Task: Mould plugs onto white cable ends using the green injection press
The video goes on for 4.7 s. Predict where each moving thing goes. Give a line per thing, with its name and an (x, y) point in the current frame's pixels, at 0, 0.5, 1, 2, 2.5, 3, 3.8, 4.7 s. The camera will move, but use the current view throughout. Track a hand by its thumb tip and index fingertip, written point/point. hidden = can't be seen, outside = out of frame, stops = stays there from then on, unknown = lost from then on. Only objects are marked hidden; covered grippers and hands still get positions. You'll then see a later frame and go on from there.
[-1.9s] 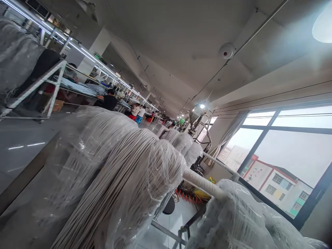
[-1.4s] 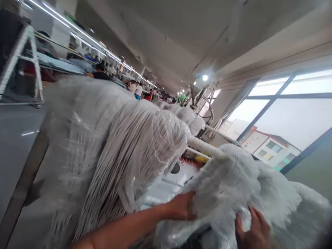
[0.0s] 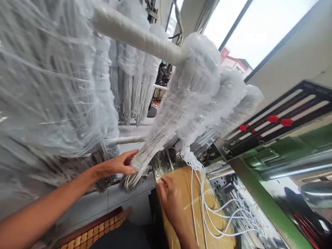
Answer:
large plastic-wrapped white cable bundle: (163, 131) (181, 159) (224, 179) (180, 165) (180, 166) (191, 156) (181, 159) (181, 169)
left hand: (134, 172)/(144, 165) (189, 215)/(193, 206) outside (198, 187)/(199, 182) (204, 229)/(203, 216) (166, 161)/(164, 155) unknown
right hand: (162, 181)/(160, 178) (170, 227)/(177, 200) outside outside outside (197, 202)/(202, 182) (193, 218)/(194, 195) outside

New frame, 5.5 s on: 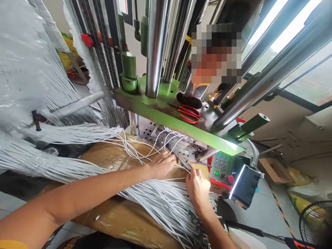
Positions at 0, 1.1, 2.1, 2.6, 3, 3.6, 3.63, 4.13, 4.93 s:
metal plug-holder bar: (184, 163) (184, 163) (184, 163) (184, 163) (184, 163) (185, 163) (184, 163) (177, 180) (170, 181)
bunch of white cables with green connectors: hidden (161, 180) (122, 227) (105, 226) outside (111, 227) (110, 226) (106, 204) (105, 201)
left hand: (174, 166)/(174, 166) (160, 184)/(161, 185) unknown
right hand: (191, 175)/(190, 174) (177, 192)/(174, 192) (153, 235)/(152, 232) (151, 240)/(152, 234) (159, 216)/(163, 189) (199, 182)/(196, 177) (200, 182)/(197, 177) (185, 200)/(182, 182) (169, 205)/(172, 183)

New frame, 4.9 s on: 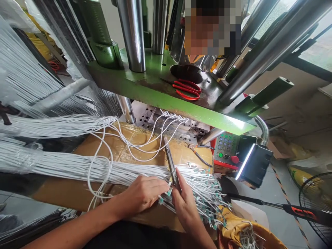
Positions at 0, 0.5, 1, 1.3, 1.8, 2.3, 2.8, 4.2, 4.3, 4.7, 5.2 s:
bunch of white cables with green connectors: (104, 190) (104, 189) (103, 189) (106, 199) (116, 206) (118, 203) (117, 205) (118, 202) (116, 204) (117, 210) (120, 207)
left hand: (159, 192)/(170, 192) (157, 192)/(169, 191) (158, 192)/(169, 191) (161, 181)/(169, 177) (160, 170)/(169, 165) (160, 170)/(170, 172) (158, 153)/(162, 149) (162, 160)/(167, 161) (163, 160)/(168, 161) (166, 157)/(171, 154) (169, 157)/(171, 158)
right hand: (173, 188)/(174, 167) (173, 188)/(174, 168) (173, 188)/(174, 168) (166, 187)/(174, 168) (166, 183)/(172, 166) (167, 183)/(173, 166) (167, 181)/(173, 165) (166, 181)/(172, 164) (167, 181)/(173, 164) (172, 186)/(177, 169) (173, 186)/(178, 170)

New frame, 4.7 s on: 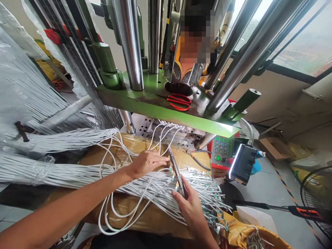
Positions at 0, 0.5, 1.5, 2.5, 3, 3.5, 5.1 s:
metal plug-holder bar: (171, 125) (171, 125) (171, 125) (171, 125) (172, 135) (174, 146) (170, 128)
bunch of white cables with moulded plugs: (145, 151) (145, 151) (159, 133) (149, 141) (145, 137) (147, 151) (107, 118)
bunch of white cables with green connectors: (122, 213) (123, 213) (131, 195) stops
left hand: (166, 162)/(170, 159) (169, 163)/(171, 163) (170, 144)/(167, 127) (166, 134)/(166, 139) (157, 125)/(160, 133) (156, 147)/(153, 157) (70, 103)/(73, 101)
right hand: (173, 189)/(177, 173) (173, 190)/(177, 174) (179, 136)/(179, 135) (194, 160)/(190, 157) unknown

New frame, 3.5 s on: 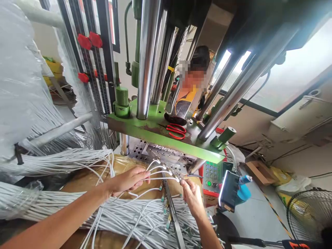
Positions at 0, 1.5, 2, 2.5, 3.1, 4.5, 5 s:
metal plug-holder bar: (173, 213) (173, 213) (173, 213) (173, 213) (173, 213) (165, 152) (165, 150)
metal plug-holder bar: (169, 172) (167, 154) (171, 154) (169, 159) (166, 166) (176, 183) (176, 183)
bunch of white cables with moulded plugs: (143, 177) (105, 141) (67, 161) (72, 159) (78, 158) stops
bunch of white cables with green connectors: (127, 218) (127, 218) (127, 218) (127, 218) (127, 218) (144, 189) (143, 188)
left hand: (152, 172)/(148, 183) (75, 127)/(79, 125) (49, 177)/(41, 171) unknown
right hand: (182, 180)/(183, 189) (179, 161)/(180, 163) (181, 164)/(180, 161) unknown

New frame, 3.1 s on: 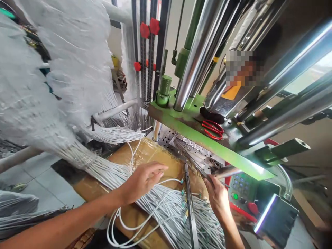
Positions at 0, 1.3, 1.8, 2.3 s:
metal plug-holder bar: (190, 206) (193, 147) (192, 146) (192, 144)
metal plug-holder bar: (194, 163) (206, 185) stops
bunch of white cables with green connectors: (136, 218) (168, 176) (166, 175) (165, 174)
left hand: (164, 176)/(169, 173) (184, 144)/(182, 138) unknown
right hand: (205, 180)/(204, 177) (201, 159)/(205, 152) unknown

